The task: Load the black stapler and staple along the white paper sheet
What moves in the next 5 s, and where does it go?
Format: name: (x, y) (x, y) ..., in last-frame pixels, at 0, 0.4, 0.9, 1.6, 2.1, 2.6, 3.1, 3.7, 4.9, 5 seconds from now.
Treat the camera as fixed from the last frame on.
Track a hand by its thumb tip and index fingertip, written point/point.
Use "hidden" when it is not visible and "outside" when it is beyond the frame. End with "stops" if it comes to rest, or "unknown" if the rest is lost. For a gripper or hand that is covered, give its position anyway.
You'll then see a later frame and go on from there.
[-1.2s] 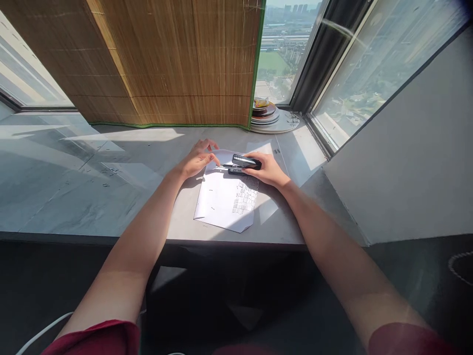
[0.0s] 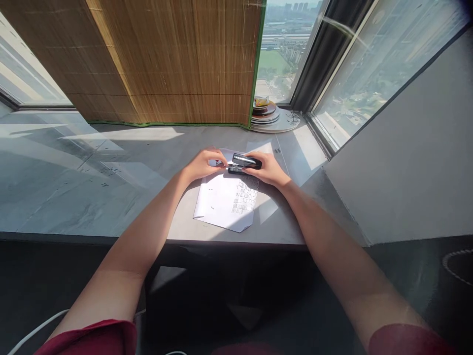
black stapler: (243, 164) (243, 163) (244, 164) (243, 164) (245, 163) (249, 160) (248, 161) (244, 167) (281, 176) (279, 176)
white paper sheet with writing: (227, 192) (227, 192) (227, 192) (227, 192) (227, 192) (227, 192) (227, 192) (227, 192) (229, 181) (229, 180)
left hand: (228, 168)/(228, 168) (224, 158)/(223, 159) (225, 158)/(226, 158) (225, 168)/(227, 161) (219, 166)/(220, 164) (216, 155)/(208, 156) (221, 159)/(200, 157) (228, 168)/(213, 168) (242, 176)/(248, 168) (244, 182)/(252, 171)
right hand: (243, 170)/(241, 159) (243, 169)/(241, 160) (244, 169)/(242, 160) (244, 169)/(242, 160) (245, 169)/(243, 160) (247, 164)/(246, 154) (246, 165)/(245, 154) (239, 172)/(238, 161) (272, 180)/(270, 170) (270, 180)/(267, 171)

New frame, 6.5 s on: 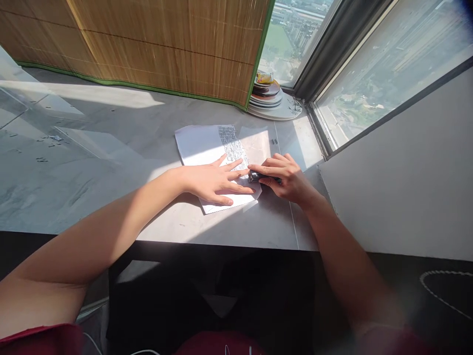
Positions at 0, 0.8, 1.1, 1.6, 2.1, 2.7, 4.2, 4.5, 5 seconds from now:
black stapler: (264, 177) (279, 166) (263, 147) (258, 168) (270, 180) (270, 180) (229, 149) (230, 154) (230, 153)
left hand: (231, 204)/(254, 195) (230, 206)/(250, 191) (224, 143)/(229, 151) (212, 124)/(204, 145) (180, 101)/(171, 124) (1, 75)/(45, 110) (204, 153)/(188, 156) (203, 151)/(186, 155) (201, 123)/(197, 141)
right hand: (259, 176)/(246, 169) (277, 171)/(276, 159) (258, 154)/(263, 147) (254, 175)/(256, 168) (257, 148)/(261, 138) (161, 130)/(172, 116) (233, 154)/(225, 141) (240, 148)/(235, 136) (247, 153)/(246, 150)

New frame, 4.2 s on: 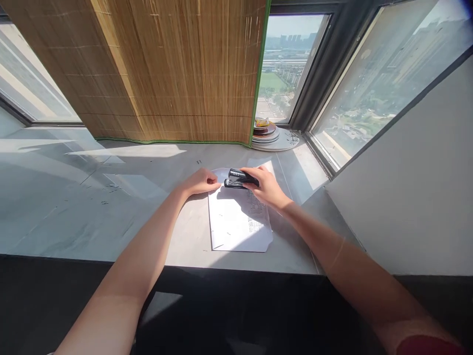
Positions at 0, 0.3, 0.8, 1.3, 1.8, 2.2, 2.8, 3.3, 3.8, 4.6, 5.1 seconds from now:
black stapler: (241, 179) (242, 184) (242, 183) (239, 183) (242, 173) (248, 169) (245, 185) stops
small strip of staples: hidden hidden hidden hidden hidden (218, 167) (225, 171) (233, 176) (257, 164) (275, 168) hidden
left hand: (220, 185)/(208, 189) (220, 184)/(206, 188) (217, 163)/(214, 176) (213, 155)/(213, 169) (209, 153)/(224, 165) (215, 165)/(218, 165) (224, 168)/(215, 159) (238, 179)/(228, 168) (219, 162)/(217, 161) (200, 170)/(205, 170) (222, 164)/(220, 164)
right hand: (244, 185)/(237, 174) (249, 179)/(244, 170) (256, 182)/(255, 180) (245, 182)/(244, 175) (249, 179)/(241, 178) (250, 173)/(248, 168) (248, 189)/(246, 182) (237, 184)/(232, 178) (260, 166)/(258, 168) (281, 171)/(275, 172) (251, 182)/(246, 173)

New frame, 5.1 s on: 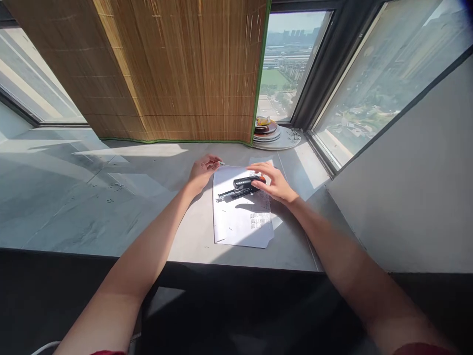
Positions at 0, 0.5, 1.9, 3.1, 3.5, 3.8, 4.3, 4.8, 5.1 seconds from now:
black stapler: (247, 185) (252, 180) (260, 175) (304, 209) (292, 218) (295, 217) (289, 217) stops
small strip of staples: (222, 163) (229, 179) hidden hidden hidden hidden hidden hidden hidden
left hand: (223, 163)/(221, 163) (231, 180)/(229, 179) (232, 184)/(233, 182) (253, 215)/(261, 207) (255, 223)/(271, 228) (254, 226)/(274, 235) (252, 231)/(278, 233) stops
right hand: (251, 181)/(246, 172) (249, 182)/(248, 176) (257, 178)/(256, 170) (295, 209)/(293, 199) (288, 217)/(283, 201) (291, 218)/(288, 203) (293, 222)/(277, 210) (291, 222)/(273, 212) (291, 221)/(273, 212)

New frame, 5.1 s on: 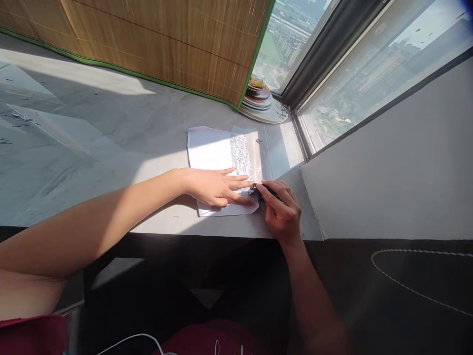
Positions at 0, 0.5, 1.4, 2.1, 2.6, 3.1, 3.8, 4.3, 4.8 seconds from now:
black stapler: (265, 190) (262, 192) (219, 150) (249, 175) (249, 175) (249, 175) (249, 175) (189, 168) (187, 168)
right hand: (269, 195)/(254, 185) (263, 197)/(249, 188) (224, 160)/(229, 157) (251, 147)/(258, 141) (175, 131)/(189, 120) (123, 128)/(149, 109) (194, 142)/(194, 143) (192, 181)/(194, 167) (189, 174)/(205, 179)

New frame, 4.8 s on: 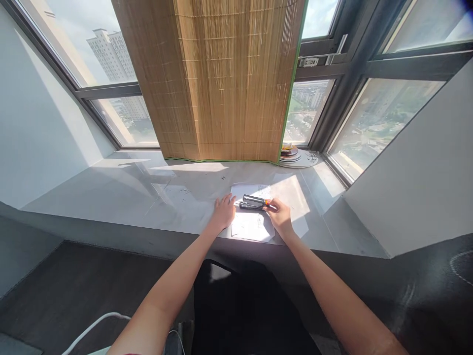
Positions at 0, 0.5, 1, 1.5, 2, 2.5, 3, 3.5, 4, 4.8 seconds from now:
black stapler: (254, 203) (253, 203) (258, 203) (255, 200) (263, 195) (259, 206) stops
left hand: (233, 206)/(237, 197) (231, 205)/(234, 195) (229, 204)/(233, 199) (228, 189)/(234, 190) unknown
right hand: (262, 204)/(269, 208) (259, 211)/(262, 197) (264, 208)/(262, 202) (266, 205)/(257, 204) (270, 200)/(267, 193) (256, 208)/(258, 205) (268, 199)/(264, 196) (280, 181)/(281, 182) (282, 182)/(279, 180) (262, 205)/(261, 200)

